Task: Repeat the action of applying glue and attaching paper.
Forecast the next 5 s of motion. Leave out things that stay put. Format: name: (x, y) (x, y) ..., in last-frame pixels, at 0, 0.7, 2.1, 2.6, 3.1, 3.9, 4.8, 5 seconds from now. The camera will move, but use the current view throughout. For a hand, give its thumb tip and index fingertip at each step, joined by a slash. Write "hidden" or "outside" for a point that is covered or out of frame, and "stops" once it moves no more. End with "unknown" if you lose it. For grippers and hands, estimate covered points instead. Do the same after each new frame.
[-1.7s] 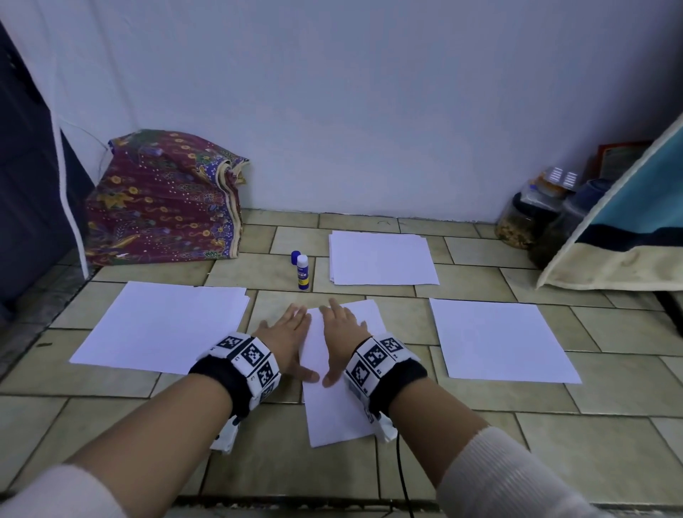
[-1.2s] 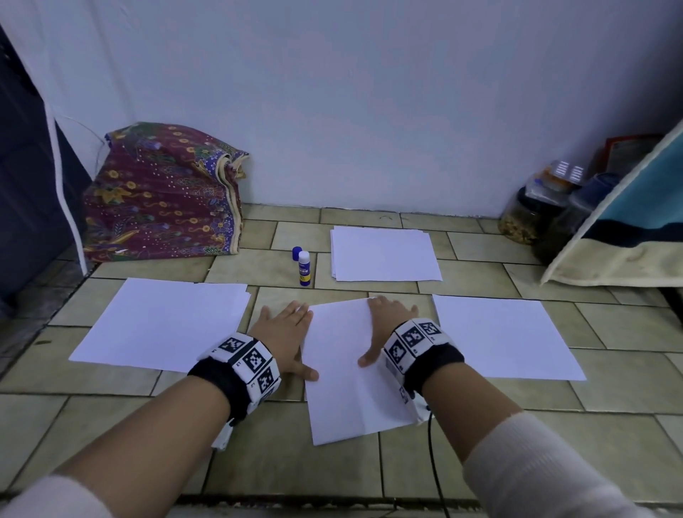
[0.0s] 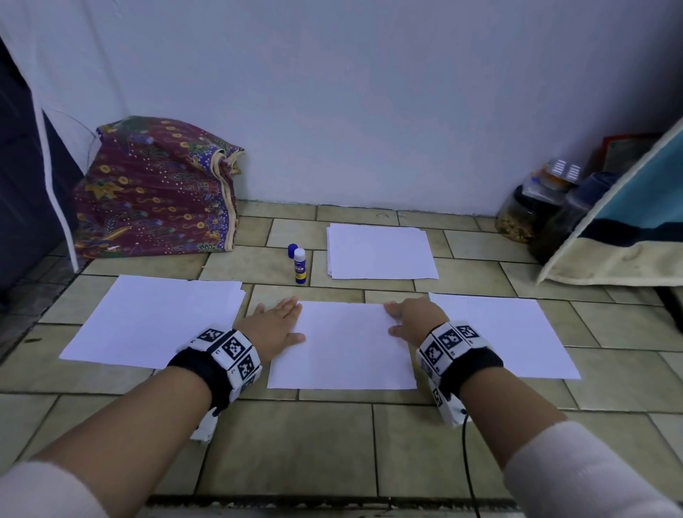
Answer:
white paper sheet: (344, 344) (340, 344) (398, 304) (389, 237) (382, 250) stops
left hand: (304, 337)/(300, 302) (296, 397)/(284, 299) (287, 396)/(286, 298) (304, 380)/(287, 300) (291, 384)/(288, 301) (289, 385)/(288, 300) (290, 380)/(286, 301) (285, 368)/(283, 301)
right hand: (391, 325)/(385, 301) (401, 387)/(391, 301) (445, 322)/(433, 304) (431, 250)/(420, 236) (415, 270)/(408, 260) (401, 259)/(415, 244) (410, 393)/(430, 303) (411, 393)/(430, 303)

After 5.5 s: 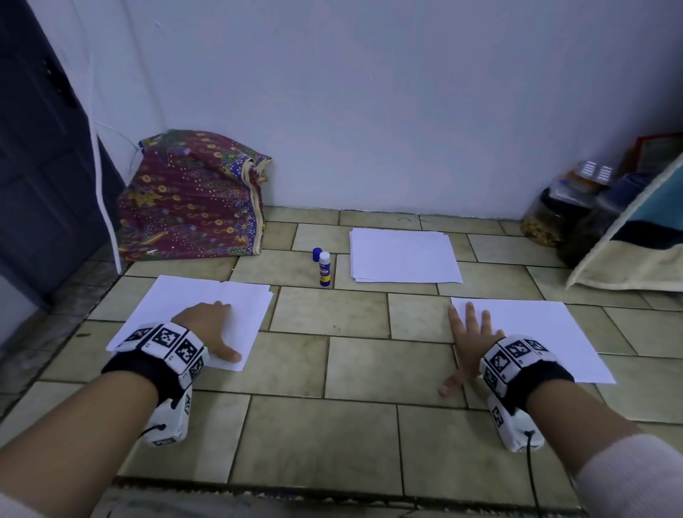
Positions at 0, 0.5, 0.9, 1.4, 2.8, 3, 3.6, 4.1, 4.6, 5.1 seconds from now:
white paper sheet: (192, 318) (194, 319) (291, 332) (336, 338) (334, 344) (337, 345) stops
blue and white glue stick: (324, 270) (324, 270) (324, 270) (324, 270) (400, 283) (391, 279) (377, 281) (385, 272) (384, 295) (409, 331)
left hand: (244, 352)/(225, 300) (232, 320)/(223, 298) (343, 339)/(339, 339) (344, 374)/(362, 327) (372, 346)/(352, 309) (370, 341)/(362, 300) (373, 338)/(360, 298) (373, 338)/(360, 297) (374, 338)/(360, 298) (373, 339)/(372, 289)
right hand: (438, 396)/(454, 306) (439, 396)/(453, 306) (439, 394)/(454, 302) (419, 342)/(450, 295) (392, 284)/(397, 276) (384, 283)/(388, 271) (373, 287)/(373, 277) (379, 276)/(381, 265) (380, 302)/(378, 291) (409, 334)/(402, 327)

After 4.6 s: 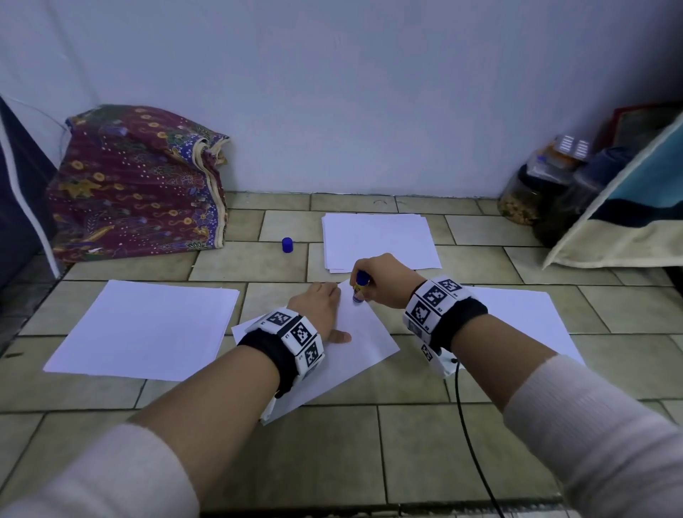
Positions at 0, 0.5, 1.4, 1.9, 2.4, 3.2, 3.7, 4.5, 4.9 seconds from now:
white paper sheet: (318, 344) (317, 344) (350, 359) (352, 355) (348, 354) (346, 354) (334, 346) stops
blue and white glue stick: (361, 287) (388, 326) (375, 278) (345, 271) (364, 296) (421, 362) (411, 292) (379, 288) (400, 321)
left hand: (351, 334)/(336, 291) (351, 335)/(347, 280) (347, 344)/(331, 297) (343, 336)/(326, 294) (343, 336)/(327, 294) (341, 337)/(348, 287) (341, 341)/(339, 302) (357, 367)/(359, 304) (357, 369)/(359, 306)
right hand: (357, 295)/(354, 283) (388, 330)/(381, 321) (369, 277)/(372, 266) (346, 271)/(344, 263) (363, 298)/(358, 289) (425, 364)/(413, 357) (404, 293)/(408, 284) (383, 286)/(376, 278) (399, 322)/(393, 314)

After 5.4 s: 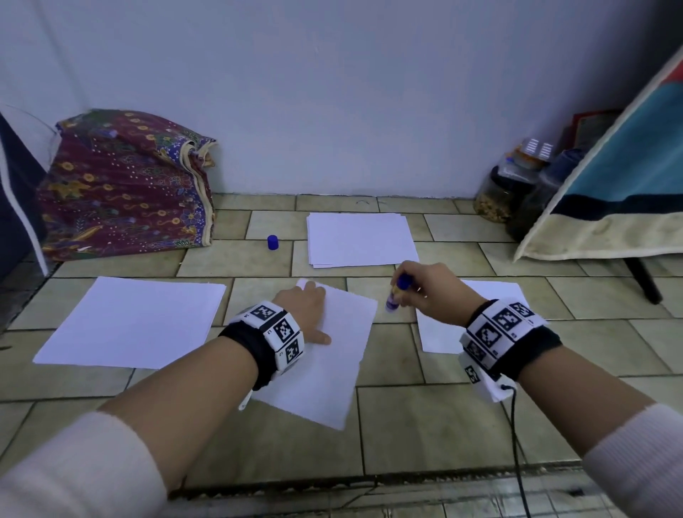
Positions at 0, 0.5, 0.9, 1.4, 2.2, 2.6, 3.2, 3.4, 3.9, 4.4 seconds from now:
white paper sheet: (318, 349) (316, 352) (314, 340) (315, 340) (312, 342) (320, 333) (318, 319) stops
blue and white glue stick: (398, 293) (361, 274) (324, 265) (335, 294) (385, 352) (384, 264) (298, 261) (283, 258) stops
left hand: (330, 337)/(317, 294) (327, 333)/(321, 301) (324, 323)/(311, 291) (324, 322)/(313, 286) (290, 306)/(307, 284) (294, 331)/(283, 291) (282, 357)/(273, 296) (278, 368)/(274, 295) (294, 355)/(274, 295) (288, 356)/(272, 293)
right hand: (395, 297)/(395, 289) (356, 274)/(359, 265) (328, 265)/(323, 257) (336, 296)/(332, 289) (386, 353)/(376, 348) (386, 256)/(380, 260) (298, 268)/(301, 252) (287, 261)/(286, 249) (288, 263)/(293, 238) (415, 340)/(441, 289)

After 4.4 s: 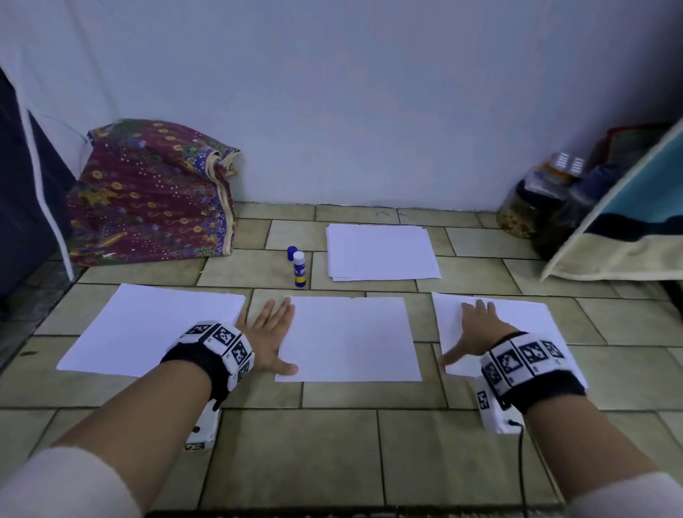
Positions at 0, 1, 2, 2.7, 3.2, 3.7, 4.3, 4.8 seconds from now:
white paper sheet: (505, 335) (398, 328) (363, 335) (362, 334) (358, 334) stops
left hand: (308, 374)/(291, 305) (333, 379)/(295, 306) (309, 371)/(293, 305) (308, 372)/(292, 306) (309, 371)/(279, 302) (306, 377)/(280, 301) (306, 377)/(280, 302) (296, 392)/(282, 302)
right hand: (437, 360)/(464, 307) (341, 314)/(358, 303) (306, 322)/(327, 318) (302, 328)/(332, 308) (300, 338)/(324, 326) (304, 343)/(324, 326) (305, 343)/(322, 326) (308, 333)/(325, 332)

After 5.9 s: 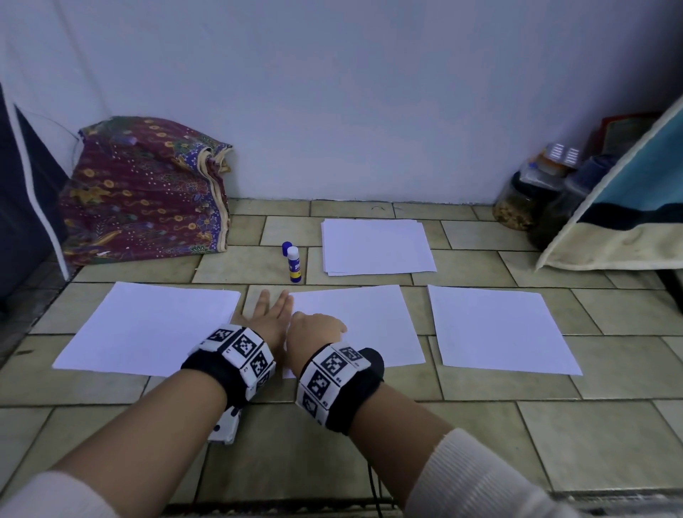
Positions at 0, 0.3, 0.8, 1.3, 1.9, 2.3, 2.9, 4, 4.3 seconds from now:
white paper sheet: (353, 328) (351, 328) (347, 329) (341, 349) (347, 356) (349, 356) (350, 356) (339, 337) (341, 338)
left hand: (295, 347)/(288, 299) (307, 367)/(288, 299) (308, 366)/(287, 297) (345, 348)/(334, 304) (330, 363)/(304, 302) (327, 362)/(306, 297) (325, 351)/(296, 313) (307, 358)/(286, 299) (306, 359)/(286, 301)
right hand: (292, 354)/(303, 312) (306, 358)/(299, 298) (363, 352)/(374, 286) (374, 342)/(379, 309) (330, 369)/(337, 311) (334, 366)/(316, 297) (369, 331)/(369, 308) (329, 362)/(321, 299) (365, 357)/(367, 294)

